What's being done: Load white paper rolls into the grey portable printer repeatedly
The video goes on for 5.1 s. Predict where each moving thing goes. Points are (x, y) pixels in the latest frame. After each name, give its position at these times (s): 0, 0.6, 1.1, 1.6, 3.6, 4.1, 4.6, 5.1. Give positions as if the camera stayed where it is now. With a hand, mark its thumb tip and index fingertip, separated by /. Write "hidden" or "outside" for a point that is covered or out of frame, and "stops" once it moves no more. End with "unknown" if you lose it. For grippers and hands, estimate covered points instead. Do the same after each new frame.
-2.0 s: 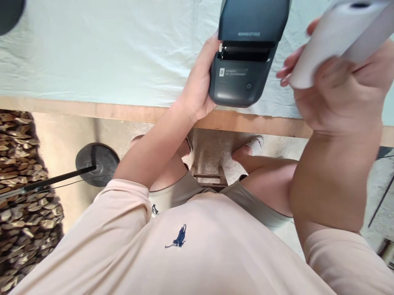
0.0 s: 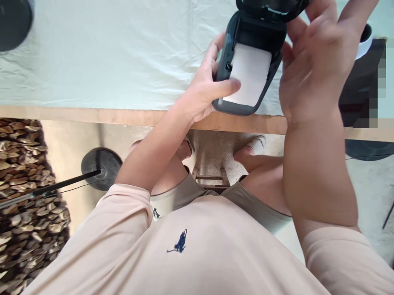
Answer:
grey portable printer: (249, 66) (246, 70) (242, 65) (250, 69) (240, 56) (240, 57) (241, 60) (237, 56)
white paper roll with narrow core: (249, 72) (237, 95) (234, 83) (252, 67) (291, 69) stops
white paper roll with wide core: (363, 43) (363, 43) (363, 43) hidden (349, 44) (384, 10) (280, 31) (237, 53)
left hand: (241, 84)/(253, 35) (235, 58)/(249, 45) (216, 58)/(218, 72) (237, 54)/(252, 59) (217, 43)/(244, 41) (220, 39)/(250, 30) (230, 48)/(239, 46) (223, 41)/(232, 52)
right hand: (325, 20)/outside (258, 71)/(281, 11) (258, 81)/outside unknown

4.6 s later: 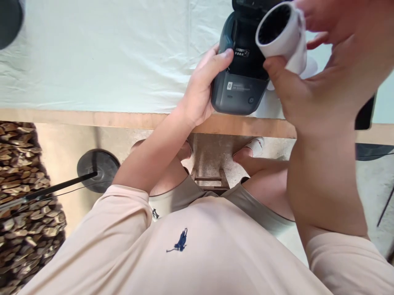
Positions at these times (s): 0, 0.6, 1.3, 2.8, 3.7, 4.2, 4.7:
white paper roll with narrow core: (310, 67) (310, 67) (310, 67) (310, 67) (310, 67) (295, 70) hidden
white paper roll with wide core: (283, 37) (237, 58) (243, 95) (250, 71) (369, 40) (366, 49) (366, 49)
left hand: (231, 53)/(241, 52) (224, 46)/(234, 58) (236, 80)/(243, 41) (233, 52)/(252, 57) (229, 45)/(244, 60) (229, 46)/(250, 57) (229, 45)/(240, 54)
right hand: (286, 64)/(298, 8) (248, 92)/(245, 69) unknown

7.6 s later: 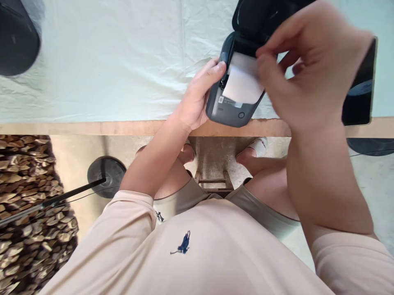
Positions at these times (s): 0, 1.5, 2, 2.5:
grey portable printer: (240, 80) (227, 70) (229, 70) (234, 79)
white paper roll with narrow core: (244, 78) (275, 78) stops
white paper roll with wide core: hidden hidden (368, 31) (255, 65)
left hand: (223, 64)/(237, 65) (197, 66)/(218, 82) (200, 64)/(222, 80) (205, 77)/(217, 85)

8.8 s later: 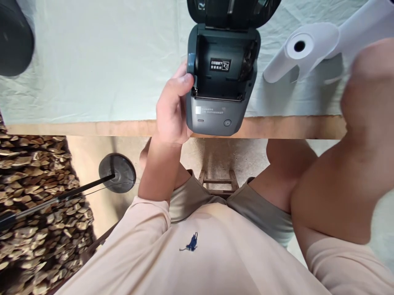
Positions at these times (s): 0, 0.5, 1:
white paper roll with narrow core: (295, 54) (270, 56) (242, 59)
left hand: (185, 77)/(201, 62) (190, 74)/(202, 53) (194, 78)/(206, 44)

